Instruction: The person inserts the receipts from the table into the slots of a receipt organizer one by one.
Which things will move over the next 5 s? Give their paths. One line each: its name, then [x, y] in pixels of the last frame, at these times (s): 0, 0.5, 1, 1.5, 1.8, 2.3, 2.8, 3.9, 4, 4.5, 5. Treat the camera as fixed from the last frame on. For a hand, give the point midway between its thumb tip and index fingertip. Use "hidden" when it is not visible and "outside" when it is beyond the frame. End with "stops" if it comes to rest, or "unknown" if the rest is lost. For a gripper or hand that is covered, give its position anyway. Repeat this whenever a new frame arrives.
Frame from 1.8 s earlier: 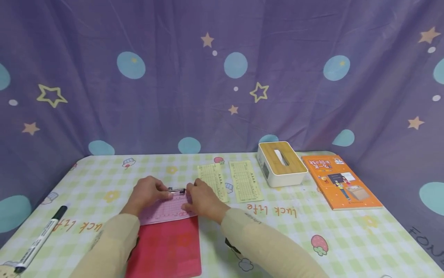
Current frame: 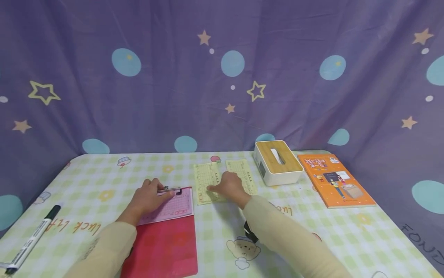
yellow receipt: [207, 183] [207, 183] [207, 182] [207, 180] [207, 181] [207, 181] [217, 177] [178, 229] [174, 231] [166, 222] [164, 219]
red clipboard receipt organizer: [162, 232] [162, 232] [162, 232] [162, 232] [162, 232] [162, 232] [162, 232] [162, 232] [162, 232] [155, 249] [151, 247]
right hand: [209, 188] [208, 191] [205, 193] [205, 191] [206, 186] [207, 191] [224, 182] [191, 217] [186, 219] [179, 211] [178, 207]

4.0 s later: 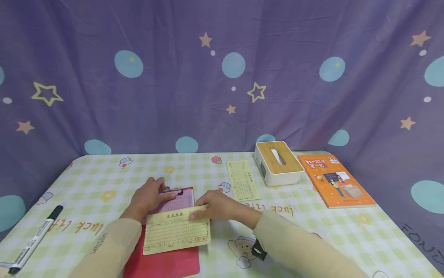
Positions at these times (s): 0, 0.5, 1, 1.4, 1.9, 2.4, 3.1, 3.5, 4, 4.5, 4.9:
yellow receipt: [177, 230] [168, 221] [167, 218] [167, 220] [165, 220] [164, 216] [165, 209] stops
red clipboard receipt organizer: [163, 258] [164, 244] [163, 242] [163, 243] [163, 242] [163, 238] [165, 233] stops
right hand: [188, 219] [181, 211] [180, 207] [180, 210] [179, 208] [179, 206] [179, 201] stops

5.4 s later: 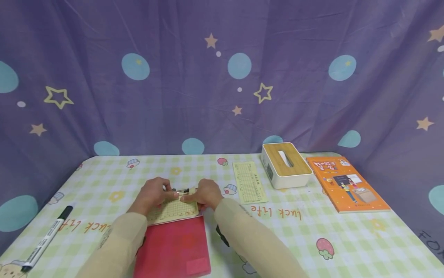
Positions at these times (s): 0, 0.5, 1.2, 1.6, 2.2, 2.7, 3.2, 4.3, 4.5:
right hand: [184, 200] [185, 200] [187, 203] [188, 202] [188, 203] [189, 203] [189, 203] [233, 186] [247, 186]

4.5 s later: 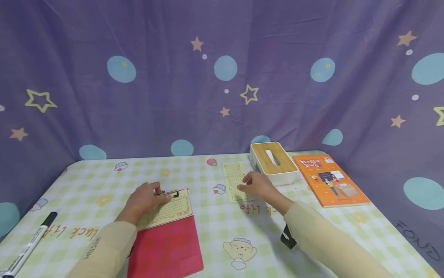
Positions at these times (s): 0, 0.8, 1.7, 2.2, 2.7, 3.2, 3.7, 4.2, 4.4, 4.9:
yellow receipt: [237, 181] [237, 181] [237, 179] [224, 178] [195, 215] [166, 218] [164, 214] [163, 215] stops
right hand: [236, 185] [240, 195] [242, 194] [238, 178] [211, 195] [185, 204] [180, 205] [176, 209] stops

